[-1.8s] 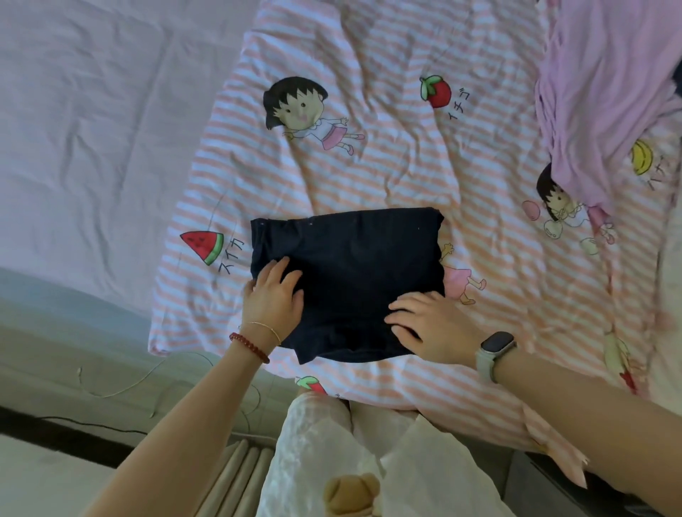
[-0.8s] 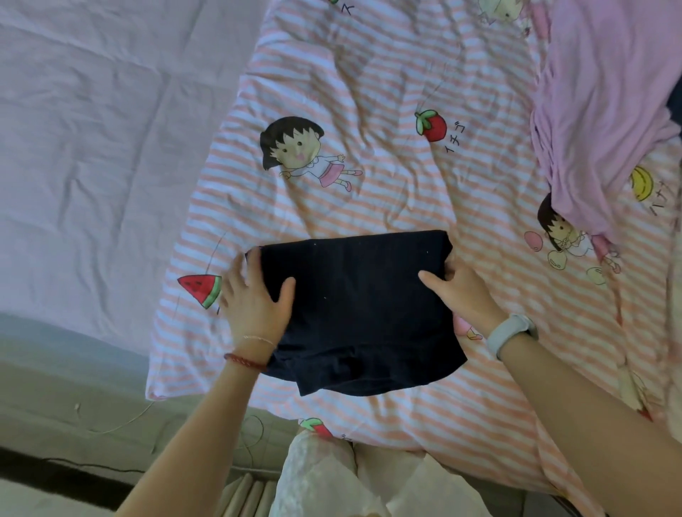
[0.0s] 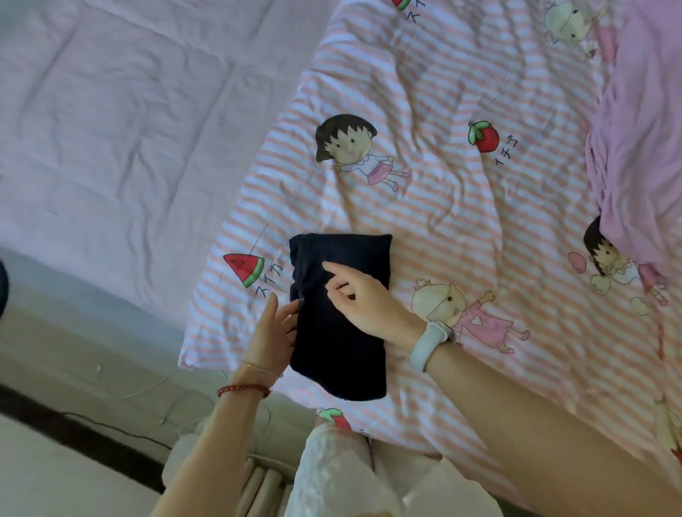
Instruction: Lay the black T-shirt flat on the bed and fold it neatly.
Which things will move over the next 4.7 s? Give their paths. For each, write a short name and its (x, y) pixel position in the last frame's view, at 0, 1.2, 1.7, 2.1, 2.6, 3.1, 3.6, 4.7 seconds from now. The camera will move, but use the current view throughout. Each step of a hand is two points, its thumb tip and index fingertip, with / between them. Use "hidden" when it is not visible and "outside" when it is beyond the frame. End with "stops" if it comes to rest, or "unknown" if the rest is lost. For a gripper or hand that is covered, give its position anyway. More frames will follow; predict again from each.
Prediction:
black T-shirt: (340, 320) (352, 299) (372, 301) (377, 311) (91, 382) outside outside outside
left hand: (278, 291)/(309, 301) (307, 303)/(305, 294) (318, 309)/(305, 315) (307, 303)/(300, 300) outside outside outside outside
right hand: (328, 288)/(320, 259) (385, 249)/(392, 258) (409, 257)/(415, 262) (415, 278)/(418, 278) (64, 344)/(77, 339) outside outside outside

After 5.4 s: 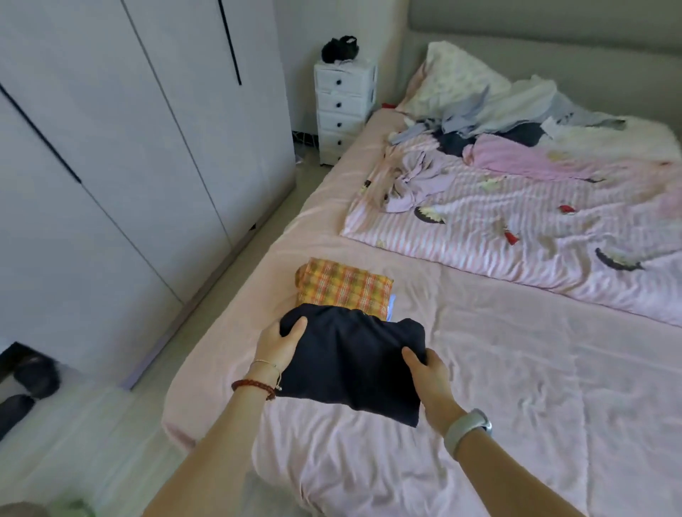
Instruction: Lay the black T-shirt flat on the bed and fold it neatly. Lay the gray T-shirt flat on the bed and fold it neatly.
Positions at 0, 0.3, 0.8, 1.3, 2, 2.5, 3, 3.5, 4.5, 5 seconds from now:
black T-shirt: (352, 360) (334, 299) (335, 296) (337, 293) (330, 292) stops
left hand: (303, 316)/(300, 315) (302, 265)/(301, 268) (308, 269)/(305, 273) (327, 311)/(332, 281) (383, 279)/(390, 262) outside outside outside outside outside
right hand: (404, 347)/(405, 351) (379, 291)/(380, 294) (373, 291)/(378, 294) (348, 303)/(359, 280) (431, 316)/(437, 302) outside outside outside outside outside

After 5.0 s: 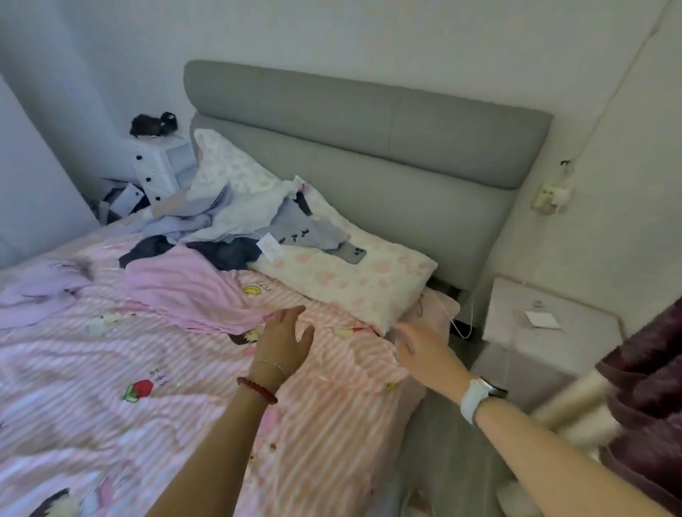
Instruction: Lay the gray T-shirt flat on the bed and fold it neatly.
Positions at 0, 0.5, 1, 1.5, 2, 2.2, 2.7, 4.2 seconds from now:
gray T-shirt with dog print: (304, 227) (304, 227) (304, 227) (294, 198) (314, 214) (359, 246) (306, 324) (318, 306)
left hand: (310, 327)/(302, 307) (342, 269)/(334, 261) (334, 243)/(330, 234) (290, 198)/(295, 201) (285, 183)/(296, 178) (283, 209)/(301, 215) (197, 331)/(189, 340) (233, 350)/(223, 357)
right hand: (396, 339)/(389, 322) (388, 247)/(380, 243) (365, 249)/(360, 243) (343, 221)/(341, 208) (333, 212)/(339, 209) (348, 217)/(354, 215) (267, 248)/(256, 252) (333, 235)/(324, 240)

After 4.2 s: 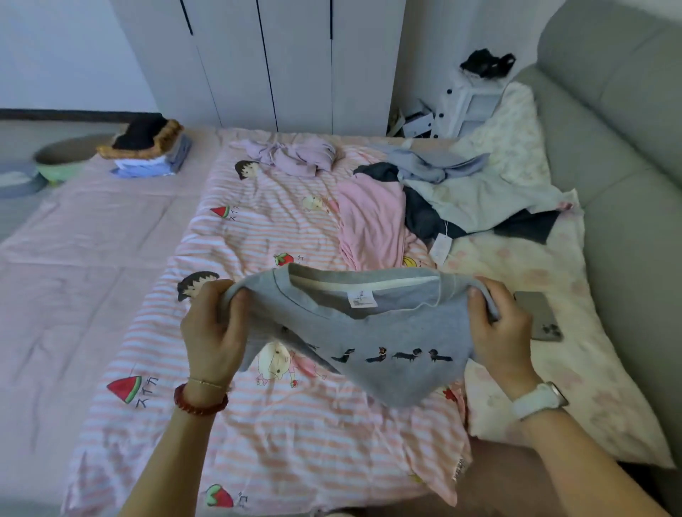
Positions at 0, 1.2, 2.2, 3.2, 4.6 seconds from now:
gray T-shirt with dog print: (368, 336) (318, 328) (318, 328) (318, 326) (316, 332)
left hand: (239, 290)/(241, 286) (252, 331)/(244, 334) (310, 347)/(298, 329) (351, 322)/(334, 300) (232, 290)/(232, 293)
right hand: (473, 286)/(464, 280) (378, 308)/(379, 302) (401, 319)/(399, 318) (381, 250)/(381, 255) (339, 283)/(333, 266)

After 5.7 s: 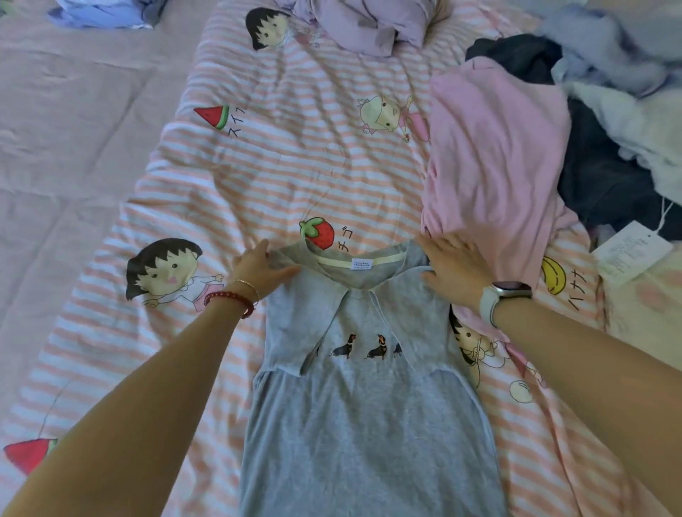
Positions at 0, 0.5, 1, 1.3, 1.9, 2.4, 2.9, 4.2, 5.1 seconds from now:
gray T-shirt with dog print: (368, 389) (372, 443) outside outside (379, 515) outside outside (355, 498) outside
left hand: (299, 267)/(266, 239) (280, 323)/(281, 318) outside outside (288, 439)/(268, 395) (272, 434)/(250, 418) (233, 468)/(225, 446) (255, 433)/(261, 434) outside
right hand: (421, 267)/(418, 231) (438, 315)/(438, 309) outside outside (464, 448)/(459, 401) (469, 455)/(481, 445) (321, 515)/(327, 453) (425, 454)/(425, 453) outside

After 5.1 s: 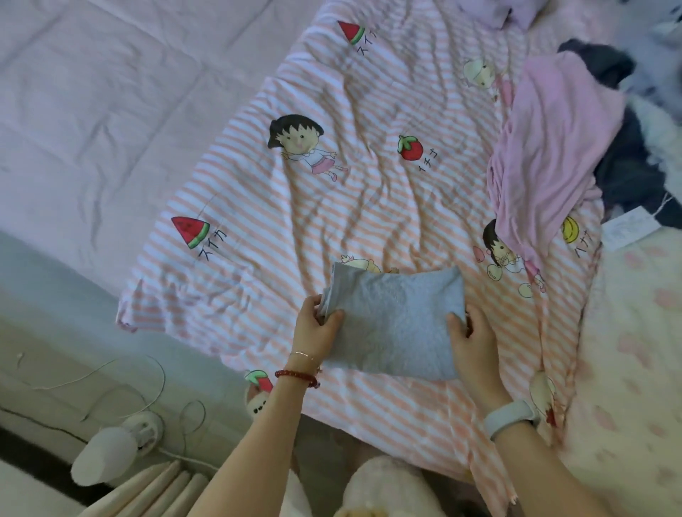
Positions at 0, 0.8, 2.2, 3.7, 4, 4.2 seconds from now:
gray T-shirt with dog print: (394, 322) outside outside outside outside outside
left hand: (339, 312)/(331, 301) outside outside outside outside outside
right hand: (449, 312)/(445, 316) outside outside outside outside outside

